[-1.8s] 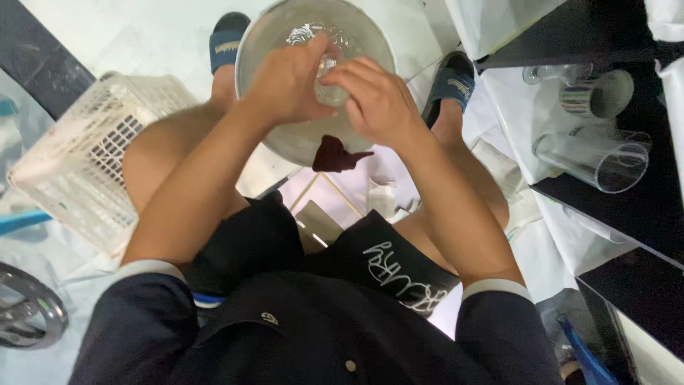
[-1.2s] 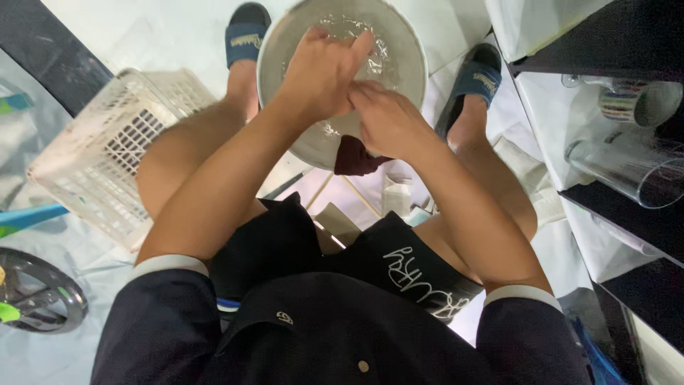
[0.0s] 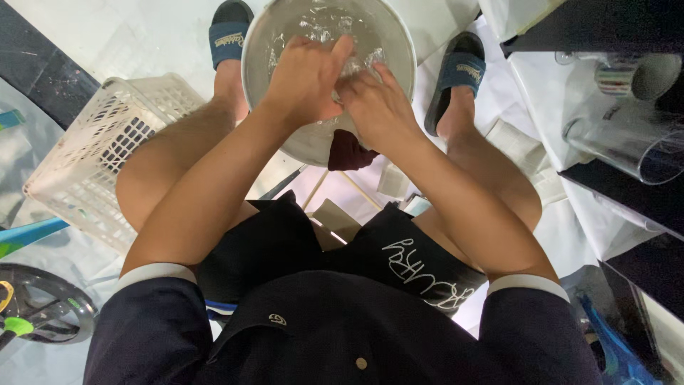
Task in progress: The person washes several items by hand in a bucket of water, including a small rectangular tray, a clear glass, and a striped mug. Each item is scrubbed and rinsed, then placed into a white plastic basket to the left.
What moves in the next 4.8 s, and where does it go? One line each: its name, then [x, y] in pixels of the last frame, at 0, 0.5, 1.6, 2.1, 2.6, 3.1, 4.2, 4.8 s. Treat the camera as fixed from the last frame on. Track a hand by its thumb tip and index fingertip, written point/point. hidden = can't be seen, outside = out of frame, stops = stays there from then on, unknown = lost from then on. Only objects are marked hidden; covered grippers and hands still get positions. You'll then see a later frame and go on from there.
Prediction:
small clear glass: [348, 71] [356, 67] [321, 92] [330, 91] [349, 64] [346, 76] [338, 83] [315, 87]
left hand: [339, 98]/[346, 56] [335, 98]/[348, 56] [329, 129]/[313, 101] [346, 86]/[331, 94] [353, 86]/[342, 43] [348, 108]/[347, 51] [333, 93]/[341, 52] [322, 115]/[310, 69]
right hand: [361, 109]/[343, 88] [362, 104]/[342, 80] [382, 110]/[362, 79] [376, 111]/[361, 82] [391, 109]/[378, 80] [371, 109]/[342, 84] [360, 115]/[338, 96] [370, 114]/[354, 91]

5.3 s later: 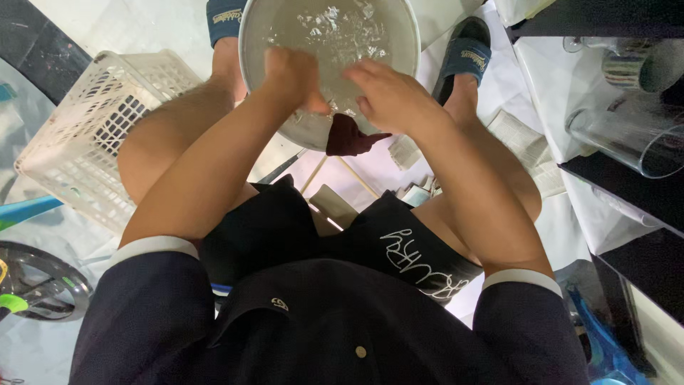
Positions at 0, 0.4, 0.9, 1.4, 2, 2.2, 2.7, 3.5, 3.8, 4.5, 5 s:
small clear glass: [312, 86] [320, 54] [194, 73] [143, 131] [191, 105] [194, 108] [161, 114] hidden hidden hidden hidden
pale green rectangular divided tray: hidden hidden outside outside outside outside outside hidden hidden outside [335, 48]
left hand: [321, 115]/[302, 80] [327, 84]/[309, 49] [223, 92]/[173, 46] [160, 130]/[121, 123] [205, 116]/[179, 100] [208, 118]/[176, 99] [158, 105]/[147, 87] [365, 104]/[371, 73] [367, 101]/[368, 77] [354, 99]/[354, 74] outside
right hand: [362, 102]/[345, 72] [369, 80]/[353, 38] [358, 97]/[357, 60] [299, 137]/[295, 101] [287, 141]/[279, 106] [292, 138]/[287, 102] [305, 144]/[304, 110] [403, 90]/[401, 51] outside outside [383, 79]/[373, 66]

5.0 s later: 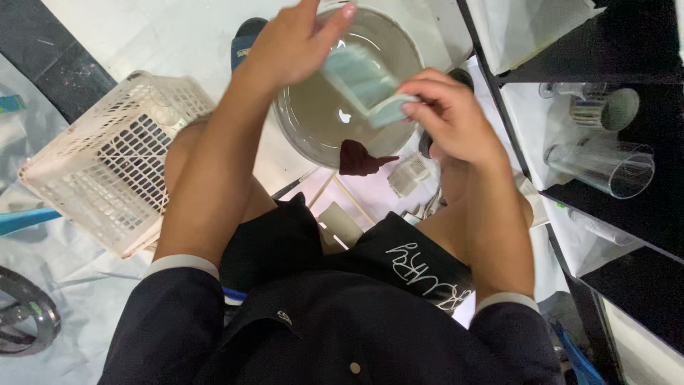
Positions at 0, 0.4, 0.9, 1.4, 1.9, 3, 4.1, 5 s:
pale green rectangular divided tray: [366, 81] [366, 60] [357, 80] [359, 97] [367, 79] [368, 70] [368, 74] [363, 85]
left hand: [357, 27]/[335, 28] [359, 25]/[344, 6] [373, 55]/[358, 8] [356, 50]/[346, 18] [353, 47]/[343, 28] [345, 76]/[340, 41] [350, 68]/[350, 50] [341, 54]/[328, 37]
right hand: [408, 109]/[400, 97] [414, 56]/[400, 40] [366, 65]/[376, 62] [365, 87]/[374, 75] [385, 72]/[388, 63] [375, 74]/[384, 52] [378, 68]/[385, 57] [378, 73]/[376, 66]

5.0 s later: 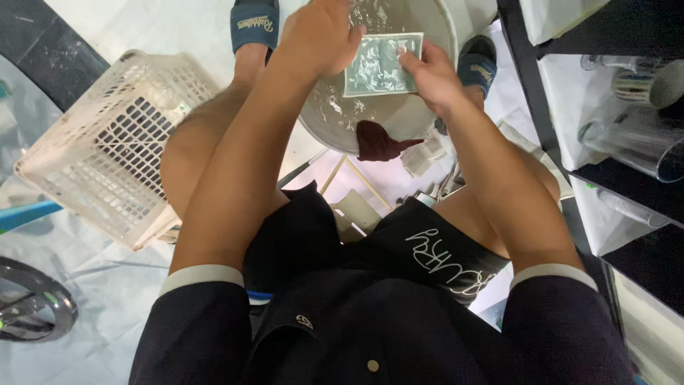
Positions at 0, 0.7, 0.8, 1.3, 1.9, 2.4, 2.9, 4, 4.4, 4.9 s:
pale green rectangular divided tray: [382, 64] [390, 51] [389, 44] [391, 42] [377, 43] [364, 75] [389, 59] [392, 53] [388, 46] [392, 36]
left hand: [359, 28]/[343, 8] [372, 47]/outside [368, 28]/outside [370, 50]/[360, 7] [360, 56]/[357, 15] [346, 35]/[346, 21] [380, 32]/[351, 15] [377, 48]/[362, 13] [362, 37]/[349, 7] [356, 42]/[345, 31]
right hand: [399, 49]/[395, 40] [402, 42]/[405, 29] [412, 30]/[417, 19] [401, 39]/[411, 20] [396, 54]/[391, 26] [368, 76]/[371, 66] [405, 61]/[402, 44] [397, 43]/[412, 22] [405, 49]/[414, 20] [417, 37]/[425, 22]

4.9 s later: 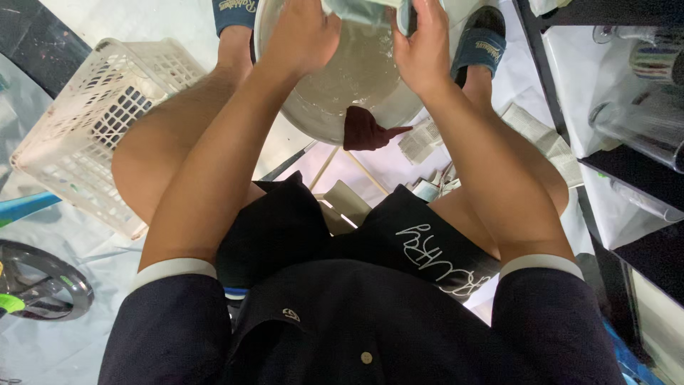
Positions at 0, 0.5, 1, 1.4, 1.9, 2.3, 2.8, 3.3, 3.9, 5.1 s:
pale green rectangular divided tray: [366, 11] [361, 25] [356, 43] [368, 44] [363, 34] [359, 46] [361, 31] [355, 14] [369, 36] [367, 41]
left hand: [330, 21]/[317, 9] [337, 17]/outside [317, 7]/outside [344, 42]/outside [342, 55]/[328, 15] [341, 65]/[331, 30] [329, 41]/[332, 16] [334, 54]/[330, 20] [334, 23]/[334, 7] [345, 44]/[346, 9]
right hand: [391, 10]/outside [382, 19]/outside [368, 37]/[366, 28] [386, 35]/[382, 25] [381, 13]/[380, 10] [367, 33]/[371, 15] [371, 15]/outside [381, 28]/[373, 0] [373, 34]/[375, 19] [383, 38]/[383, 13]

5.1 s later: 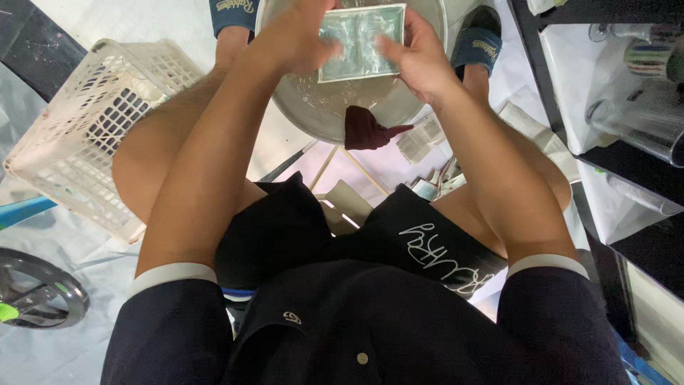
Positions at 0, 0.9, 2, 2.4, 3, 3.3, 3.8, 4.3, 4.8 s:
pale green rectangular divided tray: [360, 44] [365, 27] [360, 54] [362, 60] [362, 41] [364, 34] [379, 41] stops
left hand: [339, 47]/[339, 12] [335, 50]/[338, 3] [338, 33]/[326, 10] [345, 83]/[332, 37] [340, 49]/[334, 23] [333, 49]/[336, 13] [324, 67]/[327, 9] [324, 75]/[328, 23] [350, 64]/[331, 26]
right hand: [376, 40]/[377, 15] [392, 41]/[382, 9] [375, 44]/[370, 29] [376, 45]/[386, 21] [377, 44]/[386, 31] [399, 47]/[389, 19] [399, 44]/[407, 26] [391, 38]/[402, 26] [394, 26]/[405, 17]

